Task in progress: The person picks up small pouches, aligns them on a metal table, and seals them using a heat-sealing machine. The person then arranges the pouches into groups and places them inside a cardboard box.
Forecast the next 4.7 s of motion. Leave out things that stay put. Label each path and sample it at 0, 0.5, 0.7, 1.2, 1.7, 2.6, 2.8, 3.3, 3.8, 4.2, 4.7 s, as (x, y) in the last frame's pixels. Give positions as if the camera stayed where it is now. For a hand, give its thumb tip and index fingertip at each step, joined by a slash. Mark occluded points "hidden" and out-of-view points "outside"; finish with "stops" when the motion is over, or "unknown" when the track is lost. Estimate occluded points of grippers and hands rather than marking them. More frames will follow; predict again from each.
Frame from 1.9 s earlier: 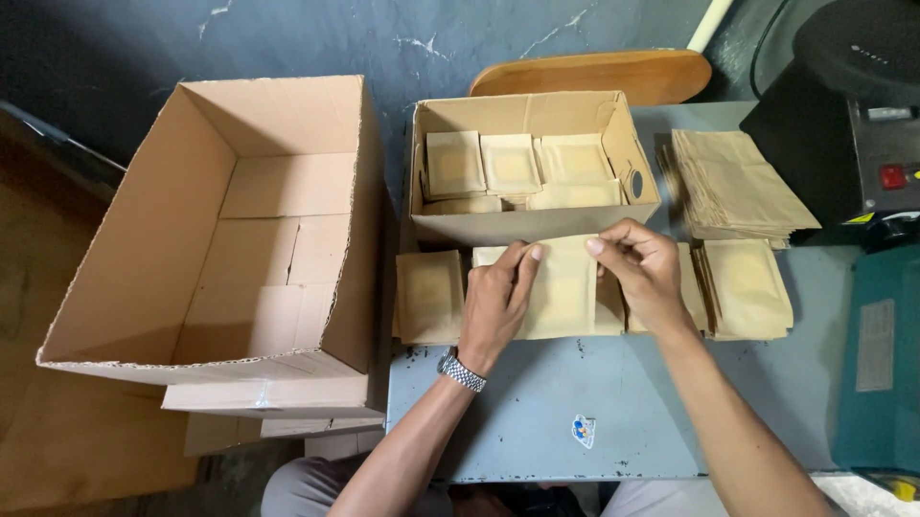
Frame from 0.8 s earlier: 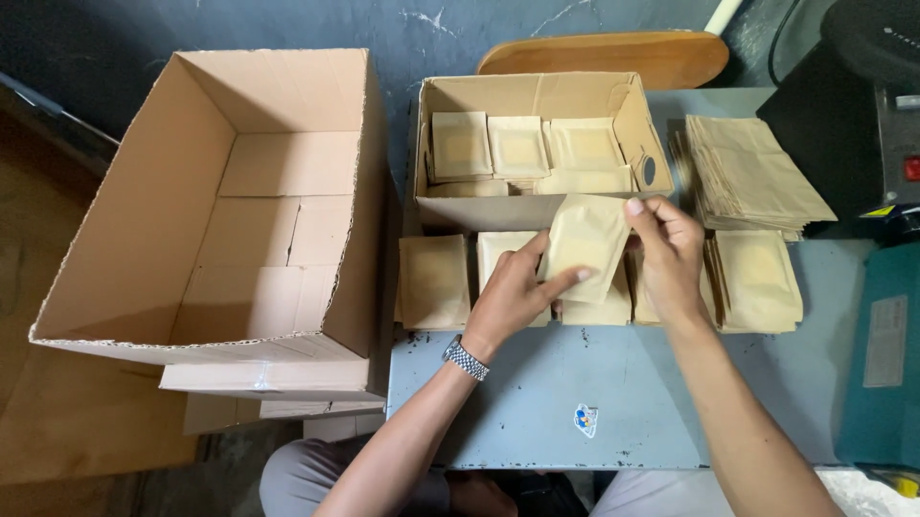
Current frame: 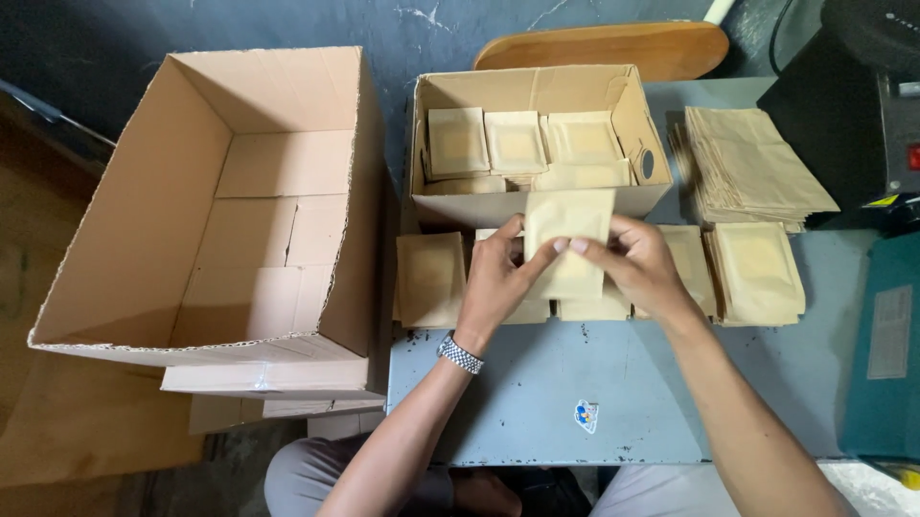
tan paper pouch: (568, 244) (586, 245) (577, 246) (584, 273) (569, 258) (589, 204) (602, 193) (611, 210) (601, 258) (596, 265) (597, 268)
left hand: (566, 241)/(548, 245) (533, 220)/(552, 216) (536, 232)/(535, 208) (553, 236)/(561, 243) (527, 224)/(541, 229) (572, 261)/(555, 209) (562, 240)/(546, 197) (537, 232)/(537, 217) (539, 248)/(547, 223) (556, 265)/(559, 235) (581, 287)/(573, 243)
right hand: (567, 243)/(569, 246) (587, 247)/(584, 225) (578, 253)/(577, 232) (601, 224)/(591, 250) (591, 232)/(584, 269) (618, 203)/(618, 216) (625, 194)/(622, 204) (637, 216)/(637, 191) (618, 256)/(613, 247) (612, 267)/(605, 252) (610, 292)/(598, 246)

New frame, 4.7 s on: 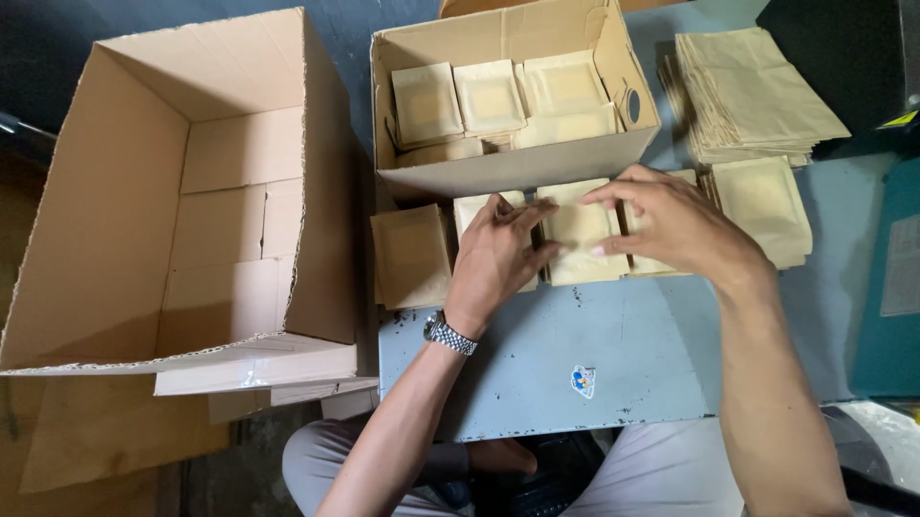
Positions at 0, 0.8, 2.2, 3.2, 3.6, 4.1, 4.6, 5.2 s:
tan paper pouch: (425, 101) (425, 101) (406, 98) (549, 210) (553, 210) (509, 193) (561, 159) (541, 205)
left hand: (565, 252)/(552, 204) (581, 258)/(564, 191) (432, 196)/(409, 163) (488, 200)/(483, 214) (483, 202)/(486, 212) (433, 200)/(447, 207) (492, 225)/(485, 186) (501, 202)/(514, 205)
right hand: (596, 255)/(581, 205) (599, 264)/(581, 200) (430, 125)/(417, 109) (610, 173)/(588, 213) (612, 169)/(593, 209) (565, 186)/(570, 232) (595, 181)/(577, 181) (589, 166)/(582, 165)

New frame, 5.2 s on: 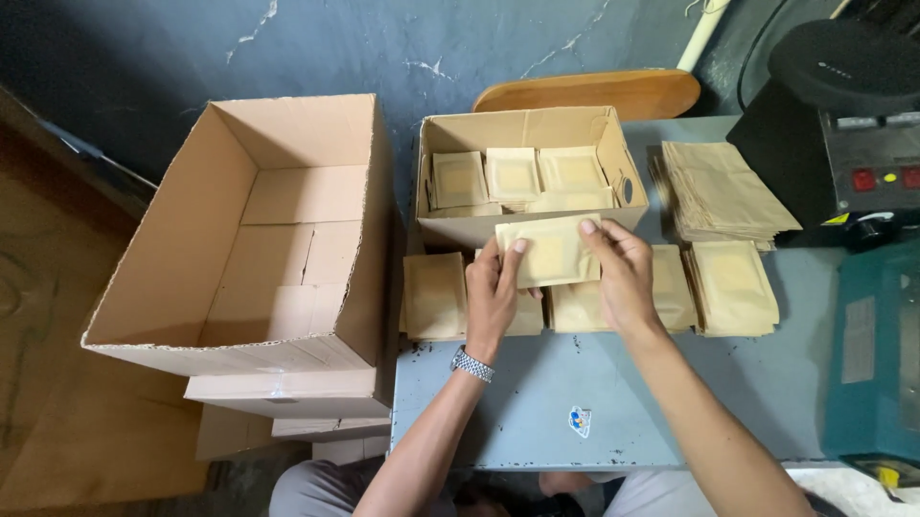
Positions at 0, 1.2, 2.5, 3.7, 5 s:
tan paper pouch: (549, 251) (594, 270) (911, 352) outside (912, 343)
left hand: (519, 243)/(528, 249) (549, 266)/(565, 266) (868, 325)/(855, 321) (863, 348)/(866, 334) (826, 359)/(890, 323)
right hand: (587, 226)/(582, 225) (728, 385)/(718, 408) outside outside outside

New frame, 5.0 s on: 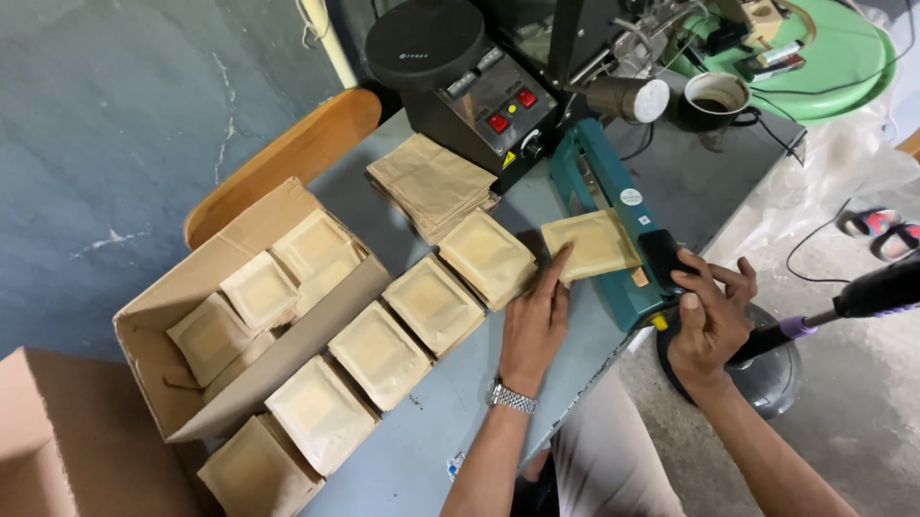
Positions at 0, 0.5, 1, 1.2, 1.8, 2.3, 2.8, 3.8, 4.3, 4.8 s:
tan paper pouch: (589, 244) (589, 241) (593, 236) (593, 239) (559, 261) (597, 226) stops
teal heat sealer lever arm: (627, 201) (628, 196) (631, 191) (632, 191) (650, 164) (647, 172) (641, 188) (636, 189) stops
left hand: (559, 291)/(566, 242) (554, 286)/(563, 237) (554, 281)/(567, 237) (556, 282)/(564, 238) (514, 249)/(522, 273) (558, 225)/(565, 234) (553, 242)/(546, 224) (556, 278)/(539, 229) stops
right hand: (690, 291)/(673, 279) (695, 287)/(674, 270) (695, 281)/(674, 265) (693, 280)/(676, 263) (720, 213)/(696, 208) (714, 244)/(690, 240) (702, 267)/(678, 257) (705, 276)/(675, 261) stops

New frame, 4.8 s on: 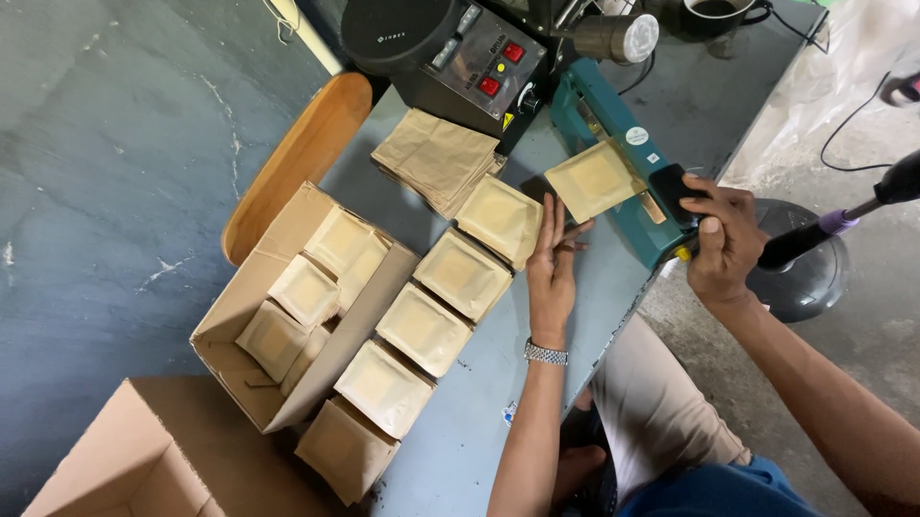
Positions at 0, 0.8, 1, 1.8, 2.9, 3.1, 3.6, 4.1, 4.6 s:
tan paper pouch: (594, 180) (590, 182) (590, 183) (582, 189) (446, 435) (445, 449) (461, 449) (463, 457) (466, 460)
left hand: (566, 239)/(545, 196) (566, 241)/(550, 197) (566, 243)/(549, 196) (578, 244)/(560, 203) (408, 463)/(422, 437) (406, 450)/(418, 487) (425, 451)/(440, 452) (422, 459)/(443, 456) (419, 470)/(443, 461)
right hand: (711, 215)/(682, 201) (706, 216)/(677, 202) (706, 216)/(678, 202) (698, 217)/(676, 203) (434, 415)/(448, 420) (428, 436)/(457, 420) (441, 427)/(467, 429) (438, 435)/(453, 439) (443, 421)/(454, 432)

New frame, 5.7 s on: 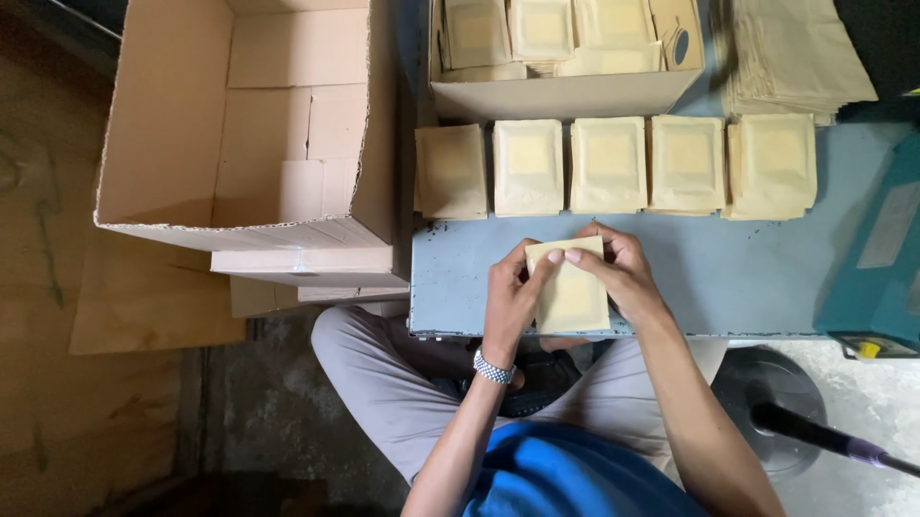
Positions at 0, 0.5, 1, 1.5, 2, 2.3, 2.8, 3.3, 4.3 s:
tan paper pouch: (568, 284) (574, 267) (544, 230) (529, 210) (572, 234) (572, 254) (542, 246) (529, 214) (569, 275)
left hand: (558, 254)/(558, 266) (545, 240)/(550, 252) (527, 231)/(532, 236) (530, 226)/(525, 219) (534, 235)/(555, 247) (551, 241)/(554, 251) (507, 234)/(518, 234) (526, 232)/(524, 227) (535, 236)/(546, 259)
right hand: (567, 255)/(573, 258) (568, 244)/(579, 258) (551, 242)/(559, 248) (561, 233)/(571, 258) (576, 216)/(574, 230) (572, 226)/(580, 244) (559, 243)/(565, 250) (570, 228)/(570, 257) (587, 235)/(568, 236)

